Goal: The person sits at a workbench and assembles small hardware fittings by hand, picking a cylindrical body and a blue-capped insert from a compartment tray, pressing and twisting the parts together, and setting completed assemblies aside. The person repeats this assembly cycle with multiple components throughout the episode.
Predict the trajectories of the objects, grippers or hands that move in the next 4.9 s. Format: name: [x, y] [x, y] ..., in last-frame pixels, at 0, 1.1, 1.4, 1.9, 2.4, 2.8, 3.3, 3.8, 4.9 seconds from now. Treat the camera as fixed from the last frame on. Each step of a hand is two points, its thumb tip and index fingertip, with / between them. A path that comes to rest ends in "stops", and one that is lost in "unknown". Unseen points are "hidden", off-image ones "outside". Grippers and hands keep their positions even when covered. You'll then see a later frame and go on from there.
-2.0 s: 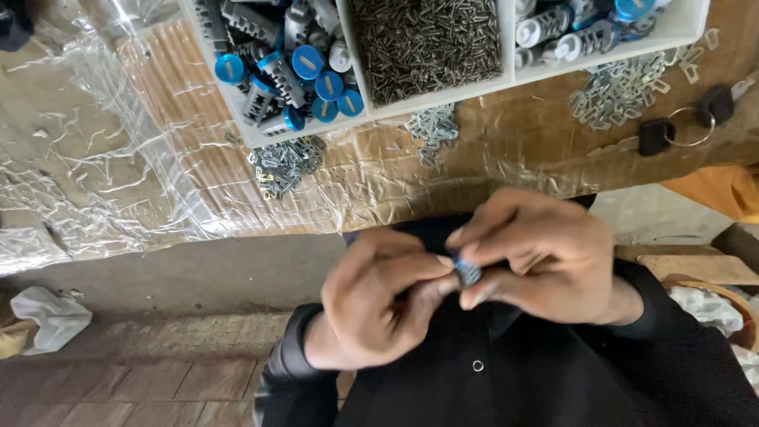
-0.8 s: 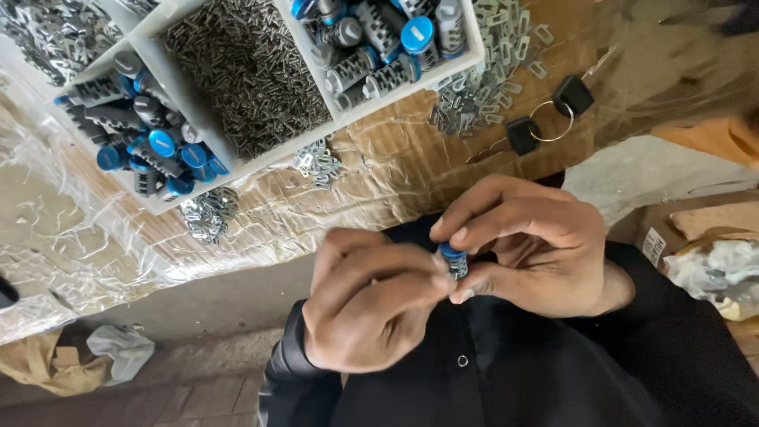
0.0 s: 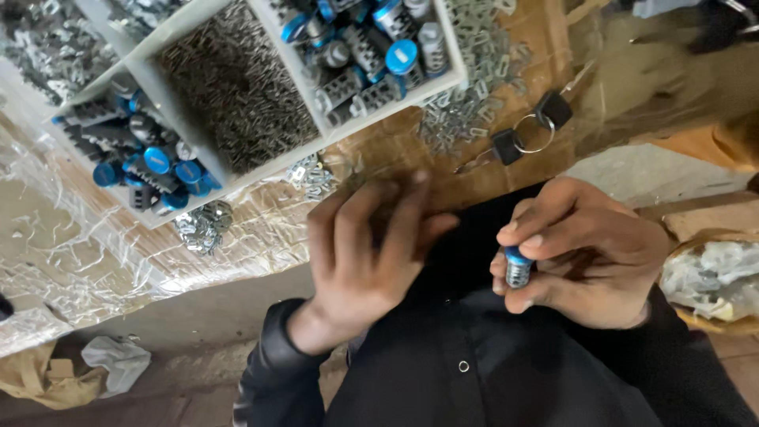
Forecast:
blue-capped lock cylinder: [517, 266] [422, 258] [413, 253] [376, 277] [382, 289] [383, 284] [394, 262] [399, 263] [402, 261]
left hand: [442, 208]/[416, 178] [351, 247]/[348, 245] [404, 267]/[384, 268] [293, 239]/[248, 216] [326, 245]/[258, 209] [314, 249]/[258, 220] [293, 234]/[283, 228] [386, 275]/[375, 275] [319, 261]/[318, 259]
right hand: [516, 296]/[526, 247] [425, 283]/[422, 234] [423, 275]/[417, 235] [389, 301]/[368, 254] [392, 307]/[373, 270] [398, 301]/[378, 269] [408, 286]/[389, 236] [414, 283]/[402, 239] [409, 288]/[396, 238]

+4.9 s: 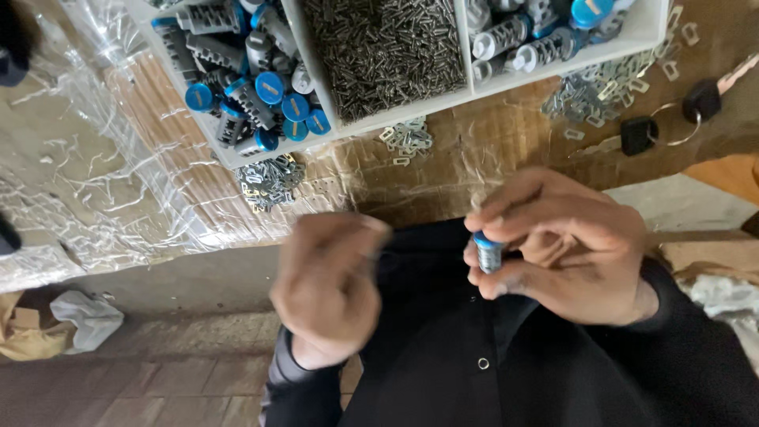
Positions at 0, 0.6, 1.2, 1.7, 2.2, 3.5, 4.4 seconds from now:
blue-capped lock cylinder: [489, 251] [486, 285] [564, 219] [462, 247] [569, 224] hidden hidden
pair of black-headed keys on a ring: [671, 122] [671, 122] [342, 243] [452, 299] [549, 242] hidden hidden
left hand: [378, 242]/[386, 238] [490, 302]/[486, 258] [405, 158]/[401, 135] [460, 295]/[447, 299] [524, 249]/[594, 223] outside [398, 8]/outside
right hand: [489, 280]/[489, 226] [489, 319]/[478, 276] [576, 234]/[571, 204] [467, 244]/[479, 233] [539, 216]/[563, 191] outside [464, 14]/outside

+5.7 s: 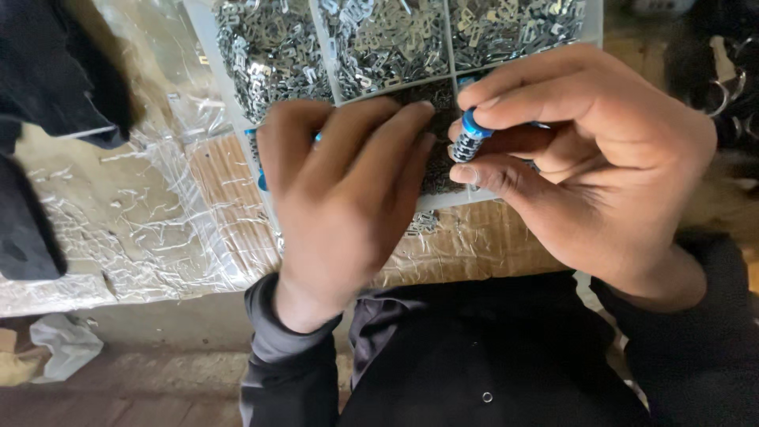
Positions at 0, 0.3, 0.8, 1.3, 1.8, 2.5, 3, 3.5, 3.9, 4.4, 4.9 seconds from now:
blue-capped lock cylinder: [471, 136] [466, 144] [456, 159] [478, 126] [459, 149] [467, 135] [460, 152] [463, 153] [480, 120] [467, 143] [450, 147]
left hand: [429, 143]/[420, 124] [442, 166]/[428, 147] [443, 170]/[423, 159] [434, 131]/[423, 121] [447, 176]/[428, 161] [436, 144]/[417, 137] [449, 176]/[425, 164] [429, 181]/[404, 163] [440, 167]/[415, 143] [449, 169]/[434, 151] [445, 175]/[425, 163]
right hand: [471, 153]/[491, 109] [471, 160]/[487, 111] [456, 184]/[471, 151] [477, 147]/[497, 93] [470, 166]/[479, 130] [476, 146]/[484, 102] [468, 165]/[475, 130] [473, 168]/[489, 131] [474, 139]/[485, 85] [470, 165]/[491, 114] [461, 167]/[460, 141]

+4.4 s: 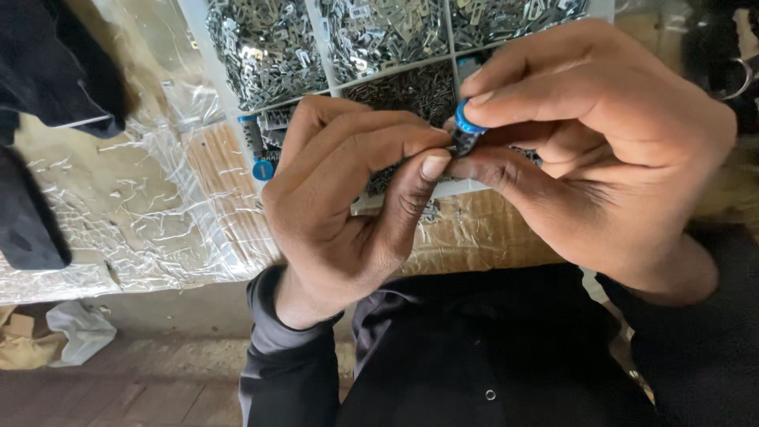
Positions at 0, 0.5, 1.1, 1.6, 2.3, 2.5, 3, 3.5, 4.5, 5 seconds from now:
blue-capped lock cylinder: [467, 128] [449, 133] [448, 148] [467, 130] [471, 120] [472, 120] [461, 132] [457, 126] [483, 72] [711, 282]
left hand: [448, 156]/[432, 137] [444, 162]/[423, 150] [438, 151]/[402, 140] [435, 140]/[412, 122] [424, 122]/[416, 107] [424, 131]/[420, 118] [428, 161]/[424, 150] [460, 170]/[430, 124] outside outside
right hand: [470, 152]/[492, 97] [461, 154]/[459, 126] [445, 155]/[460, 117] [475, 141]/[496, 94] [480, 142]/[500, 84] [470, 144]/[497, 88] [454, 146]/[478, 112] [462, 140]/[478, 107] [488, 114]/[517, 44] [672, 292]/[736, 259]

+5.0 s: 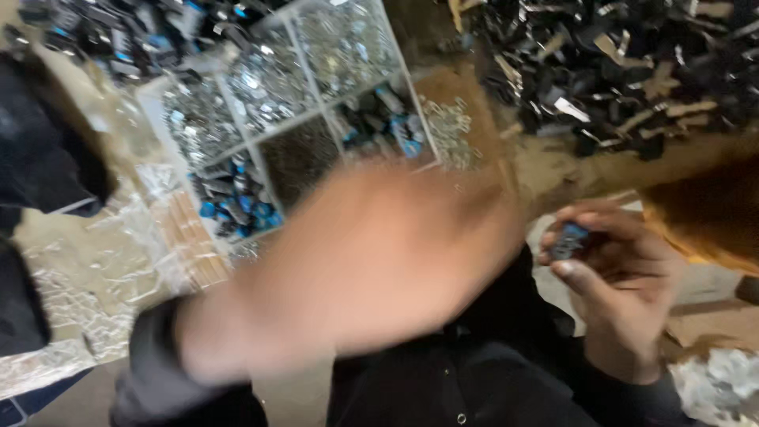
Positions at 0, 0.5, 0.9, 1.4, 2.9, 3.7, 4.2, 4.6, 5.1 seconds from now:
blue-capped lock cylinder: [568, 241] [507, 277] [603, 226] [551, 216] [435, 312] [390, 334] [397, 322] [402, 309] [387, 323]
pair of black-headed keys on a ring: hidden hidden [474, 295] [488, 217] stops
left hand: [511, 203]/[519, 171] [464, 157]/[488, 149] [455, 305]/[457, 293] [408, 291]/[406, 281] [414, 320]/[403, 307] [315, 294]/[284, 265] [333, 316]/[321, 301] [373, 328]/[367, 321] [373, 321]/[358, 323]
right hand: [549, 258]/[574, 218] [509, 298]/[516, 265] [587, 247]/[624, 204] [535, 238]/[564, 191] [446, 326]/[434, 294] [397, 352]/[381, 313] [403, 341]/[389, 302] [410, 328]/[399, 290] [397, 339]/[387, 305]

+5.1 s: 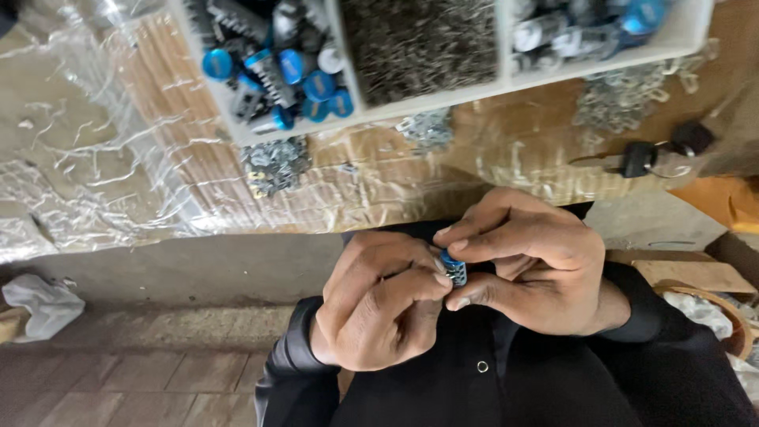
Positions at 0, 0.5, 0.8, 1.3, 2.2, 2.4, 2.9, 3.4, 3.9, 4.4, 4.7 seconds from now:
blue-capped lock cylinder: [454, 268] [411, 282] [466, 274] [520, 268] [506, 263] [523, 261] [482, 303] [504, 268] [532, 261] [485, 273] [472, 275]
left hand: [441, 266]/[432, 273] [402, 278]/[396, 257] [360, 233]/[363, 232] [519, 275]/[523, 270] [416, 242]/[425, 239] [467, 265]/[467, 265] [484, 303]/[480, 269] [429, 224]/[423, 186] [510, 287]/[511, 278] [469, 299]/[470, 296] [459, 293]/[464, 284]
right hand: [463, 288]/[460, 247] [422, 312]/[412, 270] [479, 300]/[473, 253] [534, 284]/[527, 240] [508, 291]/[515, 236] [525, 285]/[533, 234] [487, 310]/[479, 275] [513, 294]/[513, 251] [541, 282]/[541, 239] [504, 303]/[501, 259] [503, 305]/[502, 264]

